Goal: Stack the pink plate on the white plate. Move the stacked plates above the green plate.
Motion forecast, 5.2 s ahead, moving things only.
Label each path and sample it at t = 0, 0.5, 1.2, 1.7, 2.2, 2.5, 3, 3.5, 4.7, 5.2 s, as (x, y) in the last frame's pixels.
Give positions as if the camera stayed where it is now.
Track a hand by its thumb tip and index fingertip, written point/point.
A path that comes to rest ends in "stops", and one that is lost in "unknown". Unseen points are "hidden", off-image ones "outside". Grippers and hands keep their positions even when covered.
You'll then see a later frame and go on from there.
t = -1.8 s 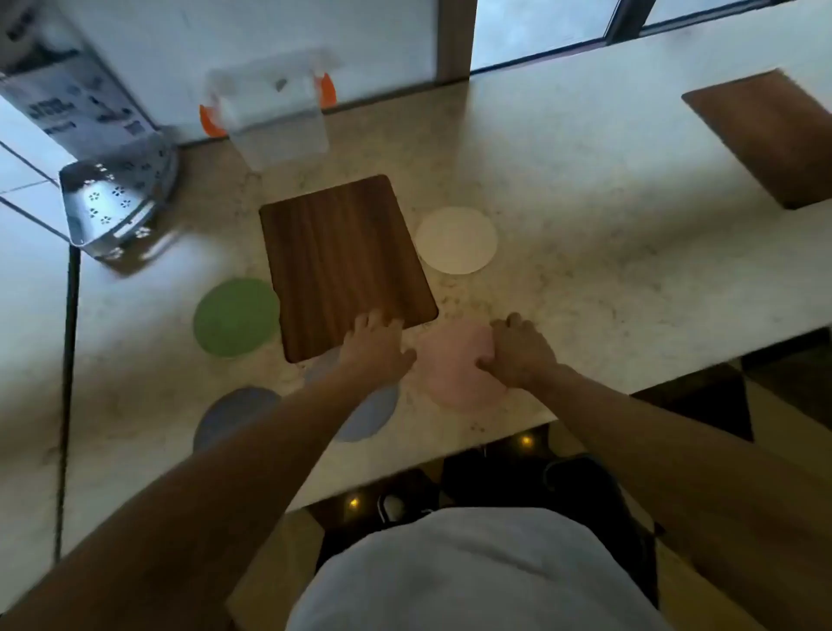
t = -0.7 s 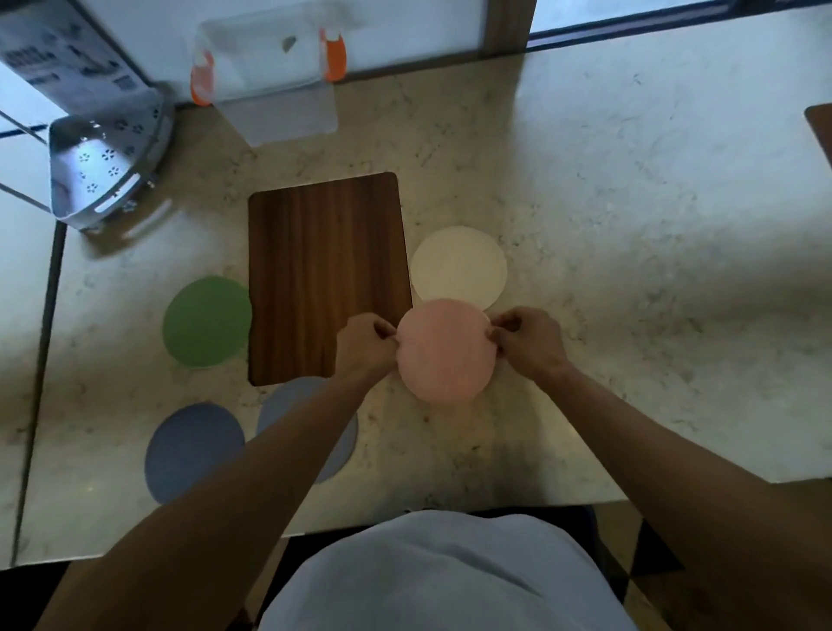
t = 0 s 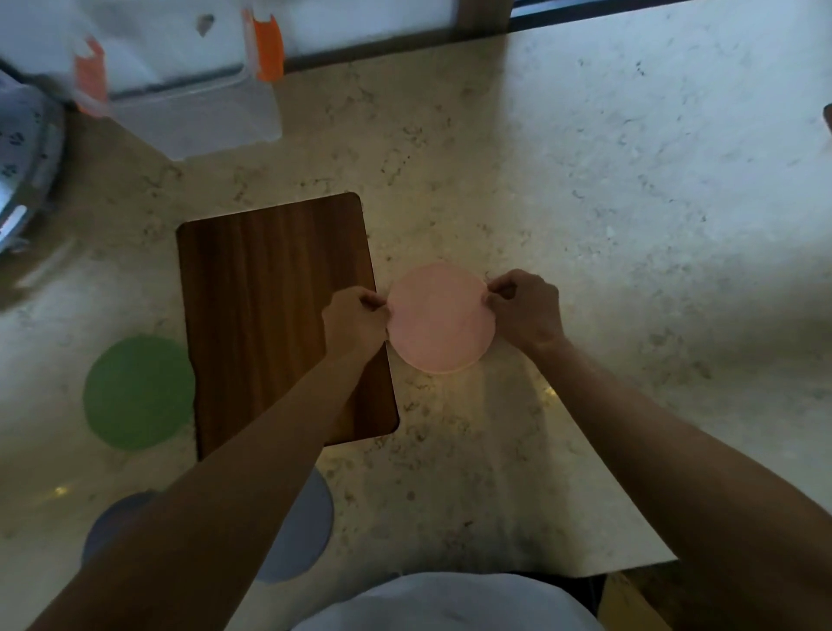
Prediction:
pink plate: (441, 317) (439, 317) (437, 320) (380, 385) (284, 505) (267, 517) (268, 521) (268, 524) (126, 569) (131, 566)
left hand: (387, 307)/(386, 302) (386, 304)/(386, 308) (384, 310)/(382, 307) (321, 377)/(314, 377) (228, 520)/(224, 512) (212, 536)/(209, 525) (209, 538)/(221, 541) (217, 534)/(222, 548) (72, 599)/(69, 602) (81, 599)/(95, 605)
right hand: (487, 295)/(488, 288) (490, 294)/(491, 297) (488, 307)/(485, 313) (428, 368)/(427, 372) (320, 468)/(328, 457) (308, 482)/(314, 467) (311, 482)/(316, 480) (310, 488)/(321, 506) (158, 518)/(171, 510) (163, 517)/(177, 516)

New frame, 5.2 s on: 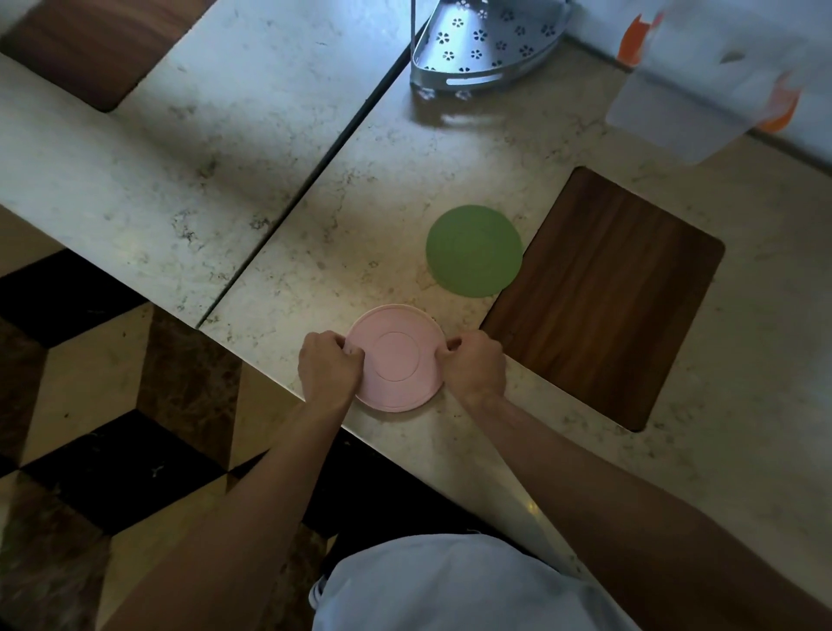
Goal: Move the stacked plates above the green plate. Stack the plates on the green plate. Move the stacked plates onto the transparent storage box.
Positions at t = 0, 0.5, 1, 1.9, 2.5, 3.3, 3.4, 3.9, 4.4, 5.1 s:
pink plate: (394, 358) (395, 356) (450, 276) (472, 255) (472, 254) (471, 263) (472, 266) (482, 270) (600, 191) outside
left hand: (353, 350)/(354, 362) (357, 338)/(355, 342) (414, 253)/(414, 250) (438, 237)/(434, 247) (449, 230)/(443, 235) (447, 236)/(450, 233) (443, 239)/(447, 237) (466, 230)/(459, 231) (582, 157)/(575, 149) outside
right hand: (442, 346)/(445, 353) (443, 348)/(451, 365) (498, 261)/(503, 261) (524, 245)/(521, 258) (523, 252)/(526, 263) (521, 265)/(522, 271) (520, 267)/(524, 272) (531, 266)/(530, 271) (661, 184)/(672, 182) outside

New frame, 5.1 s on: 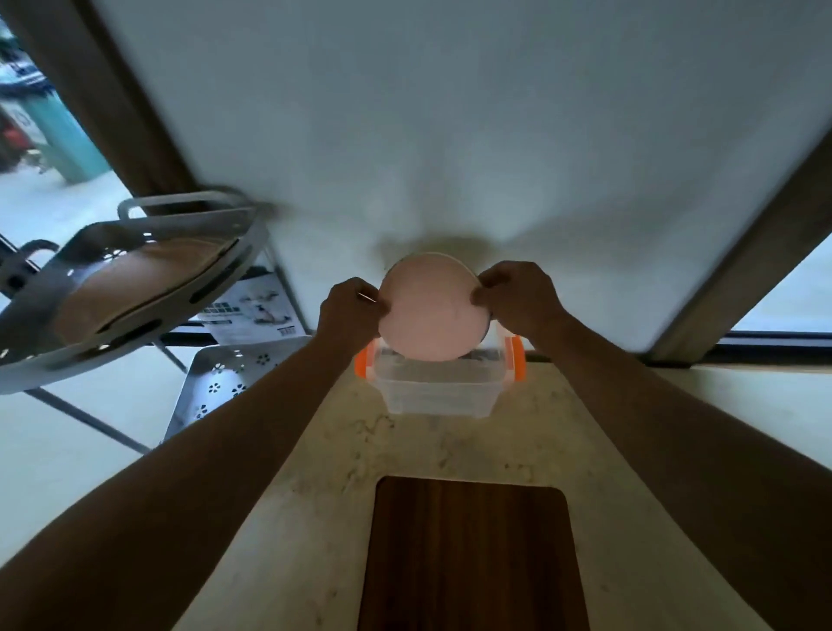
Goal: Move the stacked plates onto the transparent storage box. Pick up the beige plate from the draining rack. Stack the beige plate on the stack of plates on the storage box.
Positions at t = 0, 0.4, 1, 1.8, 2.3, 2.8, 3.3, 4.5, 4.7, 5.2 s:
pink plate: (433, 307) (433, 319) (440, 332) (437, 332) (425, 336) (425, 336) (425, 336) (425, 336) (425, 336) hidden
beige plate with hanging tab: (134, 284) (134, 284) (134, 284) (134, 284) (134, 284) (134, 284) (157, 274) (196, 232) (298, 266) (426, 307)
left hand: (386, 309)/(383, 303) (393, 314)/(392, 311) (400, 322)/(399, 319) (391, 320)/(385, 313) (307, 345)/(304, 329) (122, 347)/(123, 333) (136, 310)/(128, 283) (76, 226)/(75, 208) (200, 257)/(178, 194) (358, 291)/(350, 281)
right hand: (475, 299)/(473, 290) (475, 320)/(474, 309) (477, 326)/(485, 323) (471, 328)/(483, 304) (372, 342)/(389, 317) (205, 314)/(254, 332) (167, 261)/(205, 298) (133, 154)/(139, 166) (235, 178)/(231, 182) (443, 238)/(439, 249)

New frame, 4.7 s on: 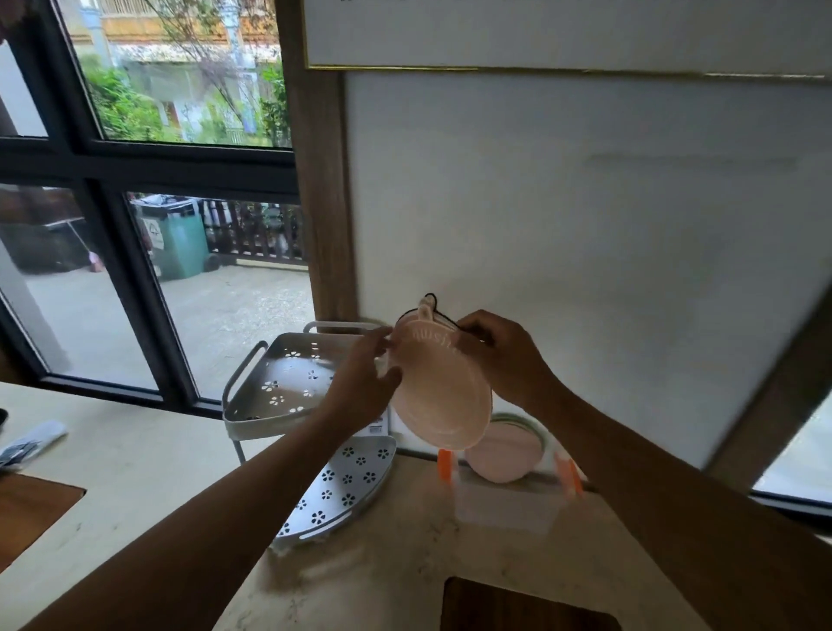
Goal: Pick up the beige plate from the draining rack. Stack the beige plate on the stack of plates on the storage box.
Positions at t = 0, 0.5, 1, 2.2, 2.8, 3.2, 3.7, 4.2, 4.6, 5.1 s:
beige plate with hanging tab: (439, 383) (511, 424) (510, 441) (499, 454) (499, 455) (502, 455) (502, 454) (505, 456) stops
left hand: (399, 371)/(393, 333) (473, 405)/(467, 397) (482, 414)/(484, 413) (475, 429)/(475, 421) (472, 435)/(473, 418) (480, 433)/(479, 416) (475, 432)/(478, 420) (476, 431)/(475, 423) (475, 437)/(477, 425) (475, 437)/(475, 430)
right hand: (452, 337)/(450, 338) (542, 379)/(537, 385) (552, 418)/(546, 419) (517, 416)/(518, 407) (517, 418)/(516, 409) (518, 414)/(518, 413) (520, 414)/(520, 409) (540, 454)/(540, 427) (536, 448)/(537, 432) (536, 446)/(535, 432)

